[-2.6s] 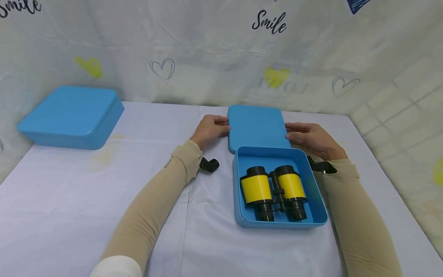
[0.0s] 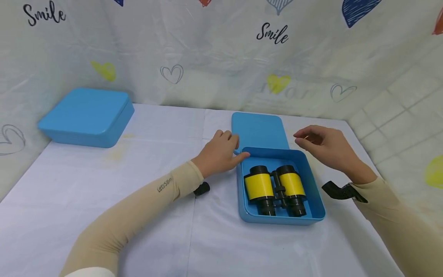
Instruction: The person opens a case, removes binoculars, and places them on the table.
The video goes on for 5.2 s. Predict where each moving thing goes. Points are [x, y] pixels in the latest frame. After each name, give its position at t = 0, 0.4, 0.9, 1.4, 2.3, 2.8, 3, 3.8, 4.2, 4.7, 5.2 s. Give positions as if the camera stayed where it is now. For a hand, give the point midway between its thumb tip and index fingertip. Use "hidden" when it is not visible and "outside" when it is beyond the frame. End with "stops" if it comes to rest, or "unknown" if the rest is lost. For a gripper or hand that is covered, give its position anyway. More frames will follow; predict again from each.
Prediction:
left hand: [248, 153] [250, 165] [250, 172] [248, 175] stops
right hand: [302, 139] [303, 153] [299, 173] [288, 186] [295, 189] [286, 193] [284, 194] [284, 195] [285, 196] [286, 194] [291, 190]

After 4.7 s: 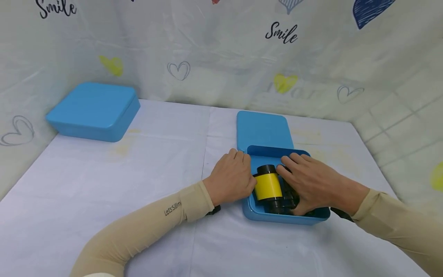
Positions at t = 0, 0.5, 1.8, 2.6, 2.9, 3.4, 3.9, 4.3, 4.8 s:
yellow and black binoculars: [284, 188] [290, 185] [309, 177] [339, 171] [352, 167] [365, 166] [364, 169] [359, 172] [355, 175]
right hand: [291, 194] [297, 190] [316, 181] [346, 177] [358, 173] [371, 171] [371, 175] [366, 178] [363, 181]

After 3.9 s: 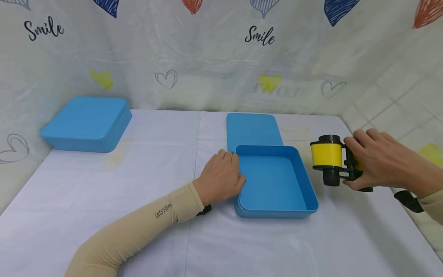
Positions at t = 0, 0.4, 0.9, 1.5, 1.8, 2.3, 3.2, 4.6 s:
yellow and black binoculars: [345, 160] [342, 164] [338, 167] [335, 171] [334, 172] [333, 171] stops
left hand: [239, 173] [239, 173] [238, 173] [238, 172] [237, 172] [237, 172] [238, 172] [177, 124]
right hand: [353, 165] [350, 169] [347, 172] [343, 176] [341, 177] [340, 176] [338, 176] [274, 103]

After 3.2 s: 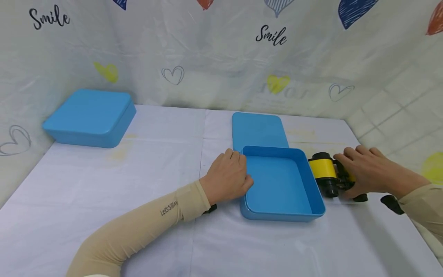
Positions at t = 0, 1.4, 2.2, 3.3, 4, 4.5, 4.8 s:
left hand: [247, 173] [185, 122] [132, 104] [90, 101] [77, 106] [70, 109] [72, 110]
right hand: [344, 180] [285, 104] [236, 81] [157, 98] [125, 111] [117, 111] [122, 114]

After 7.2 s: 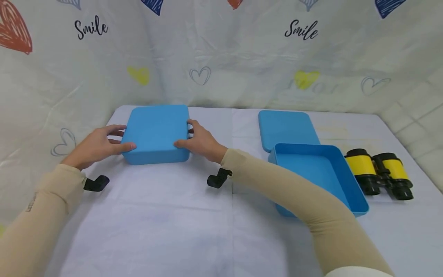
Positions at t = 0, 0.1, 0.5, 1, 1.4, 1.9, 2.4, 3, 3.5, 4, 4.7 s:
blue case with lid: [157, 134] [158, 135] [166, 140] [175, 145] [181, 150] [185, 155] [185, 159] [187, 165] [187, 170] stops
left hand: [135, 134] [137, 136] [143, 141] [152, 147] [158, 152] [161, 156] [161, 161] [162, 167] [161, 172] [156, 164] [163, 149]
right hand: [187, 131] [189, 132] [197, 138] [207, 145] [213, 152] [218, 157] unknown

